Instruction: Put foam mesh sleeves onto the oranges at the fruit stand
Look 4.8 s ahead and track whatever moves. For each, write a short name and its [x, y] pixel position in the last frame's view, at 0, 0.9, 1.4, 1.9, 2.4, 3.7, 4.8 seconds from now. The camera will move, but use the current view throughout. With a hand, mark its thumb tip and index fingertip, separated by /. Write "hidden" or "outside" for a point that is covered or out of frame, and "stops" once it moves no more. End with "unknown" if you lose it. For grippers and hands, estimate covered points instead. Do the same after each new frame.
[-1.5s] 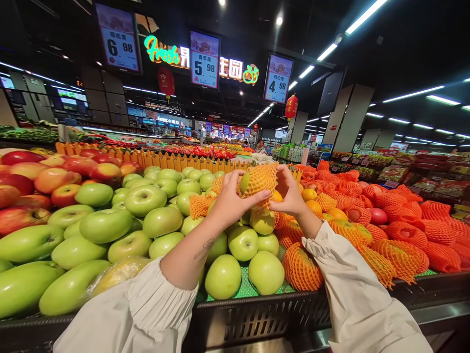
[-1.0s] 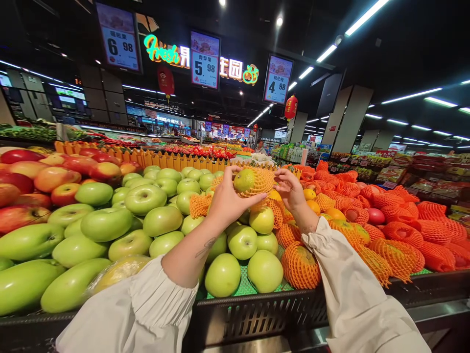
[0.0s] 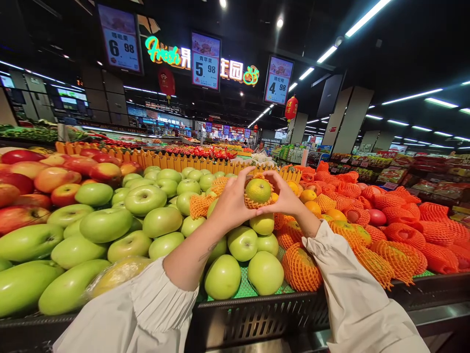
greenish orange: [258, 190] [273, 182] [314, 165] [310, 186] [305, 190] hidden hidden
orange foam mesh sleeve: [256, 202] [262, 190] [302, 167] [306, 191] [305, 188] [306, 189] hidden
left hand: [265, 209]/[256, 169] [253, 189]/[261, 177] [250, 187]/[252, 177] [250, 189]/[255, 184] [252, 191]/[257, 187] [252, 190]/[257, 187] [266, 197]/[251, 172]
right hand: [254, 215]/[260, 177] [269, 190]/[264, 173] [304, 163]/[313, 162] [300, 186]/[318, 184] [298, 195]/[313, 189] [314, 192]/[316, 191] [289, 166]/[290, 164]

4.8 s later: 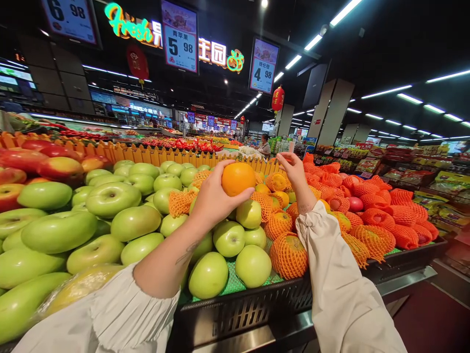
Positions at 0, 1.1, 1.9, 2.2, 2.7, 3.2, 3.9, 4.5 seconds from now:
bright orange fruit: [239, 178] [220, 166] [225, 172] [234, 172] [241, 162] [244, 160] [243, 164] [233, 170]
orange foam mesh sleeve: hidden [249, 169] [245, 174] [248, 173] [257, 165] [252, 163] [246, 164] [235, 169]
left hand: [252, 190]/[236, 164] [228, 158]/[224, 164] [248, 172]/[227, 170] [234, 159]/[229, 169] [250, 180]/[241, 180] [238, 167]/[229, 174] [231, 173]/[229, 174] [242, 166]/[240, 172]
right hand: [276, 157]/[277, 155] [263, 169]/[259, 163] [247, 196]/[249, 161] [246, 197]/[254, 161] [248, 186]/[265, 152] [255, 173]/[264, 153] [256, 174]/[261, 161] [245, 192]/[254, 167]

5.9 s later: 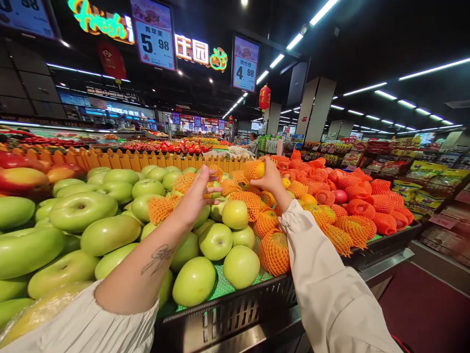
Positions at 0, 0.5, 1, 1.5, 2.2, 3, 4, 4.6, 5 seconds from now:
bright orange fruit: [256, 171] [249, 185] [249, 185] [249, 185] hidden hidden hidden hidden hidden
orange foam mesh sleeve: [251, 171] [249, 186] [249, 186] [249, 186] hidden hidden hidden hidden hidden
yellowish orange: hidden hidden hidden hidden [264, 155] hidden hidden [203, 173] [187, 164]
orange foam mesh sleeve: [186, 182] [186, 182] [205, 178] [200, 181] [216, 185] [244, 205] [232, 190] [229, 183] [221, 176]
left hand: [214, 162]/[219, 173] [210, 160]/[218, 173] [210, 176]/[204, 172] [210, 180]/[199, 185] [216, 185]/[209, 174] [236, 199]/[241, 178] [233, 182]/[215, 173] [227, 172]/[212, 161] [215, 168]/[178, 148]
right hand: [252, 181]/[259, 161] [251, 180]/[259, 169] [279, 199]/[285, 192] unknown

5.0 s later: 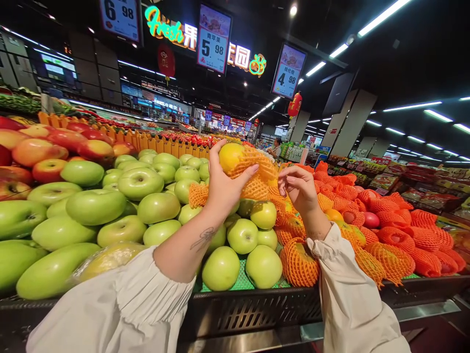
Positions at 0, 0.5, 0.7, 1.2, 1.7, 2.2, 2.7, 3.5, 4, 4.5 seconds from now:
yellowish orange: [233, 159] [231, 158] [240, 165] [234, 165] [241, 162] [256, 174] [259, 182] [274, 179] [277, 174] [270, 178]
orange foam mesh sleeve: [258, 175] [257, 173] [265, 180] [271, 171] [273, 177] [282, 182] [281, 186] [282, 177] [278, 174] [271, 179]
left hand: [258, 167]/[228, 142] [262, 170]/[229, 140] [270, 179]/[237, 147] [244, 150]/[229, 148] [248, 158]/[238, 153] [262, 162]/[257, 165] [254, 164]/[256, 177] [276, 183]/[261, 182] [266, 174]/[252, 175] [275, 181]/[263, 177]
right hand: [284, 178]/[280, 179] [269, 188]/[273, 178] [274, 183]/[269, 183] [269, 187]/[273, 164] [265, 193]/[265, 183] [264, 197]/[266, 174] [264, 197]/[275, 192] [261, 199]/[269, 177] [264, 194]/[278, 161] [271, 197]/[273, 166]

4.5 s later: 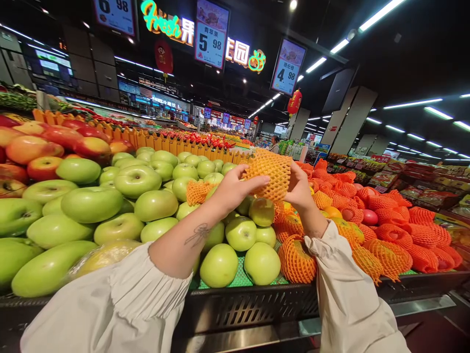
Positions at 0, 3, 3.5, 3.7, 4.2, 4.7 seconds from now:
yellowish orange: hidden hidden hidden hidden [327, 170] [282, 173]
orange foam mesh sleeve: [198, 192] [192, 195] [219, 190] [229, 188] [251, 184] [253, 175]
left hand: [273, 178]/[261, 174] [241, 179]/[224, 180] [236, 189]/[211, 190] [240, 176]/[222, 188] [252, 187]/[241, 171] [255, 179]/[239, 172]
right hand: [269, 194]/[271, 163] [304, 206]/[315, 200] unknown

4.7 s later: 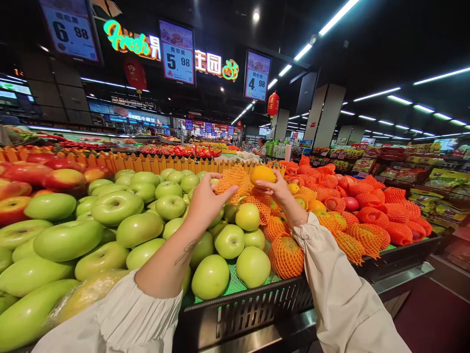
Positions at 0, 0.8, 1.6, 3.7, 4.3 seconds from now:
yellowish orange: [263, 176] [256, 181] [249, 186] [241, 185] [247, 182]
orange foam mesh sleeve: [233, 183] [241, 185] [247, 190] [242, 186] [251, 183]
left hand: [235, 187]/[221, 182] [243, 184]/[230, 180] [241, 180]/[234, 174] unknown
right hand: [256, 182]/[267, 171] [249, 194]/[254, 170] [243, 200]/[246, 171] [252, 201]/[244, 169] [244, 199]/[250, 169]

